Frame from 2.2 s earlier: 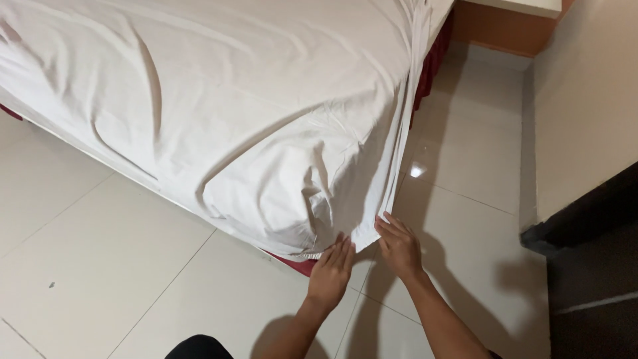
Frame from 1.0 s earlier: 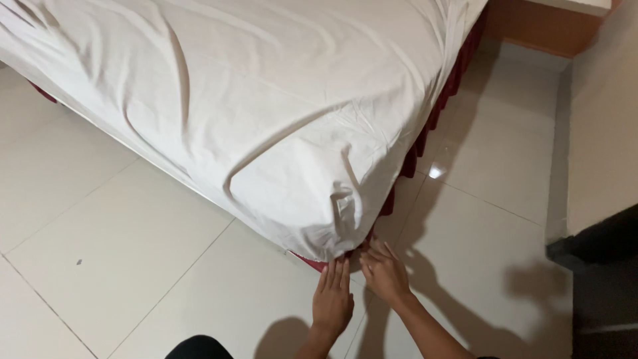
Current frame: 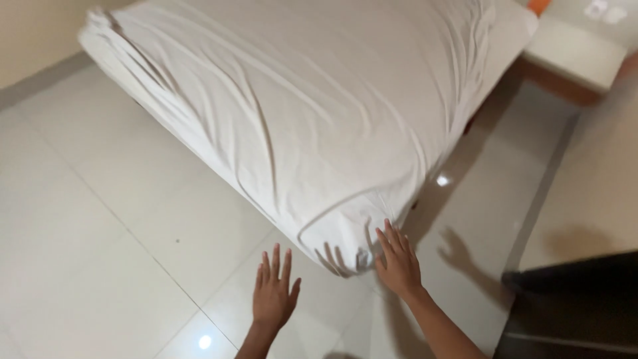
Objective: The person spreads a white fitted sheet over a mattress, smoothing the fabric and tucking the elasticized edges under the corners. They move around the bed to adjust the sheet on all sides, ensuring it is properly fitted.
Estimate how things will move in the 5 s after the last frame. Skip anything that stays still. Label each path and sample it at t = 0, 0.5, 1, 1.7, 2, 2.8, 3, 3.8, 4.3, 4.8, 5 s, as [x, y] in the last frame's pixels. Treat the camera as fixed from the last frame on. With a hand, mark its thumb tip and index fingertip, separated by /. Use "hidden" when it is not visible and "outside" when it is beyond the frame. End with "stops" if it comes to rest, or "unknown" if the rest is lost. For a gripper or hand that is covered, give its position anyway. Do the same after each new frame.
left hand: [300, 278]/[289, 246] [184, 288]/[155, 257] [73, 237]/[32, 208] outside outside outside outside outside outside outside outside
right hand: [379, 257]/[379, 229] [337, 231]/[334, 198] [264, 176]/[261, 145] [169, 90]/[162, 65] [140, 65]/[133, 43] outside outside outside outside outside outside

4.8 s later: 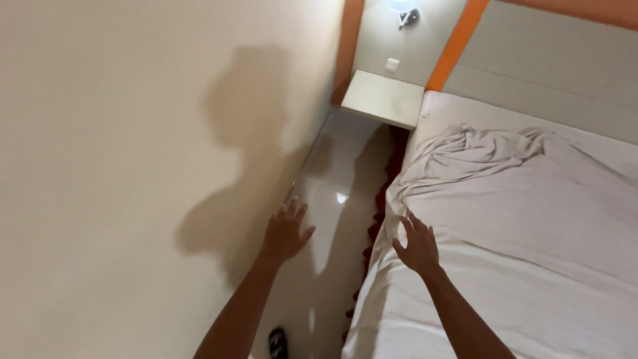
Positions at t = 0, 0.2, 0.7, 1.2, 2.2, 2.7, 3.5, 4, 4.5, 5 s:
white fitted sheet: [518, 254] [518, 254] [518, 254] [518, 254] [518, 254] [518, 254] [461, 172] [462, 171] [455, 160] [468, 176]
left hand: [313, 229]/[303, 203] [316, 208]/[308, 185] [336, 165]/[333, 148] [353, 141]/[353, 127] [386, 151]/[389, 144] [413, 142]/[422, 135] [423, 150]/[430, 142] [413, 146]/[422, 142] [404, 130]/[409, 122] [431, 144]/[441, 133]
right hand: [393, 241]/[401, 216] [393, 224]/[401, 199] [394, 183]/[405, 166] [401, 161]/[411, 149] [407, 159]/[420, 154] [405, 152]/[428, 150] [404, 157]/[423, 155] [409, 155]/[419, 150] [403, 141]/[410, 139] [428, 161]/[451, 163]

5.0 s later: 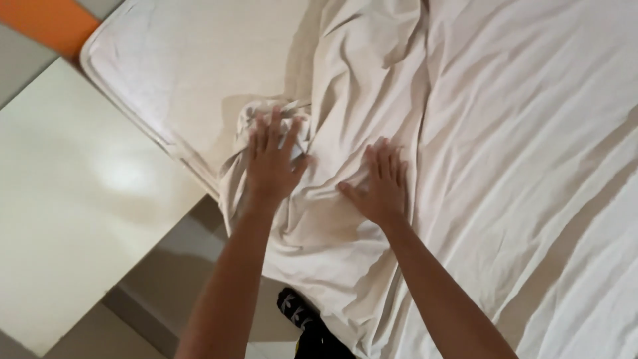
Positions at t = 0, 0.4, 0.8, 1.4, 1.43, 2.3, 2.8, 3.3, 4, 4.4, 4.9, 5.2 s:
white fitted sheet: [464, 179] [456, 168] [446, 167] [448, 176] [449, 177] [433, 163] [447, 163] [437, 150] [405, 131] [396, 126] [383, 122] [374, 118]
left hand: [310, 157]/[299, 118] [304, 159]/[284, 122] [295, 158]/[277, 125] [265, 156]/[268, 134] [260, 154]/[264, 134] [242, 125]/[212, 82] [220, 122]/[209, 95] [201, 108]/[182, 78] [203, 178]/[150, 163] [208, 192]/[188, 169] [155, 167]/[127, 129] [164, 144]/[155, 101]
right hand: [340, 187]/[373, 145] [337, 184]/[367, 145] [330, 185]/[357, 148] [346, 187]/[351, 153] [346, 185]/[352, 153] [303, 166]/[322, 134] [338, 161]/[346, 138] [331, 141]/[342, 113] [241, 205]/[253, 165] [238, 202]/[250, 163] [190, 199]/[201, 154] [175, 165]/[185, 121]

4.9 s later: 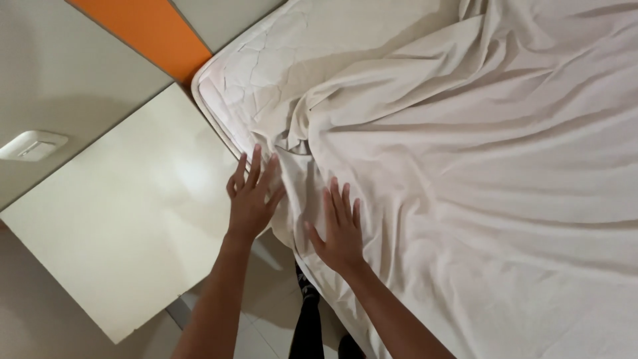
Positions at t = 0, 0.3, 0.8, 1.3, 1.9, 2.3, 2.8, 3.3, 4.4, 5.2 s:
white fitted sheet: [474, 179] [458, 169] [456, 162] [454, 154] [471, 160] [477, 161] [464, 155] [451, 144] [426, 104] [441, 112]
left hand: [283, 190]/[273, 157] [297, 173]/[302, 138] [278, 150]/[304, 125] [289, 143]/[322, 120] [332, 145]/[343, 127] [309, 149]/[338, 133] [269, 139]/[284, 131] [255, 149]/[257, 123] [258, 92]/[249, 69] [293, 81]/[291, 55]
right hand: [308, 224]/[328, 189] [298, 191]/[316, 156] [318, 187]/[317, 163] [312, 178]/[319, 145] [323, 169]/[344, 130] [341, 173]/[351, 138] [293, 167]/[289, 136] [289, 175]/[287, 152] [324, 108]/[323, 82] [359, 94]/[358, 76]

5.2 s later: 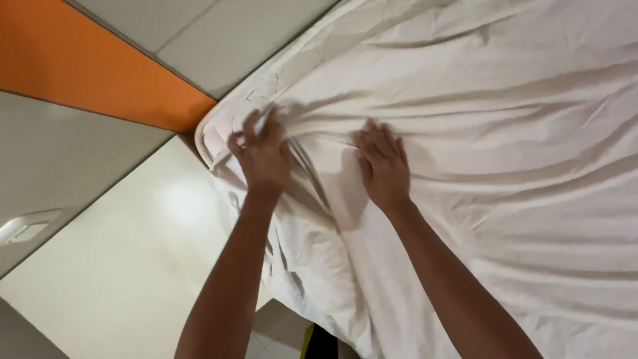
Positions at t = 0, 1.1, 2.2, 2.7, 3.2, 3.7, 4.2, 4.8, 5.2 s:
white fitted sheet: [449, 175] [465, 230] [490, 314] [484, 315] [493, 336] [492, 330] [504, 335] outside [532, 350]
left hand: [287, 143]/[284, 117] [333, 305]/[314, 276] [332, 342]/[327, 321] [310, 346]/[300, 326] outside/[328, 349] outside/[359, 343] [372, 347]/[364, 323] outside/[363, 356] [373, 345]/[370, 338]
right hand: [359, 153]/[356, 134] [360, 274]/[378, 238] outside/[399, 332] [399, 342]/[411, 308] [396, 342]/[409, 301] [377, 314]/[388, 277] [383, 301]/[388, 267] [373, 331]/[381, 298] [370, 330]/[377, 298]

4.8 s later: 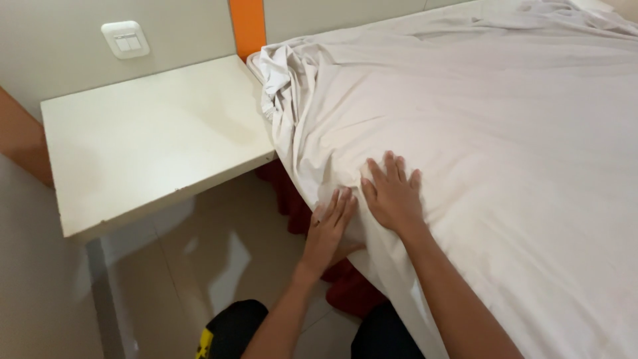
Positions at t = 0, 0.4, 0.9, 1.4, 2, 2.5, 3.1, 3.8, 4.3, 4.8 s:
white fitted sheet: [478, 165] [482, 167] [491, 165] [486, 160] [491, 158] [497, 161] [498, 158] [497, 159] [489, 155] [483, 157]
left hand: [364, 250]/[355, 200] [361, 219]/[360, 197] [349, 214]/[354, 204] [323, 199]/[326, 182] [310, 185]/[328, 157] [328, 185]/[344, 163] [320, 187]/[341, 158] [302, 183]/[313, 168] [296, 174]/[312, 155] [276, 181]/[282, 167]
right hand: [364, 183]/[372, 159] [362, 183]/[369, 160] [357, 202]/[379, 158] [370, 209]/[375, 163] [365, 219]/[375, 168] [347, 221]/[372, 168] [354, 214]/[371, 164] [342, 212]/[369, 163] [345, 207]/[368, 162] [348, 206]/[369, 163]

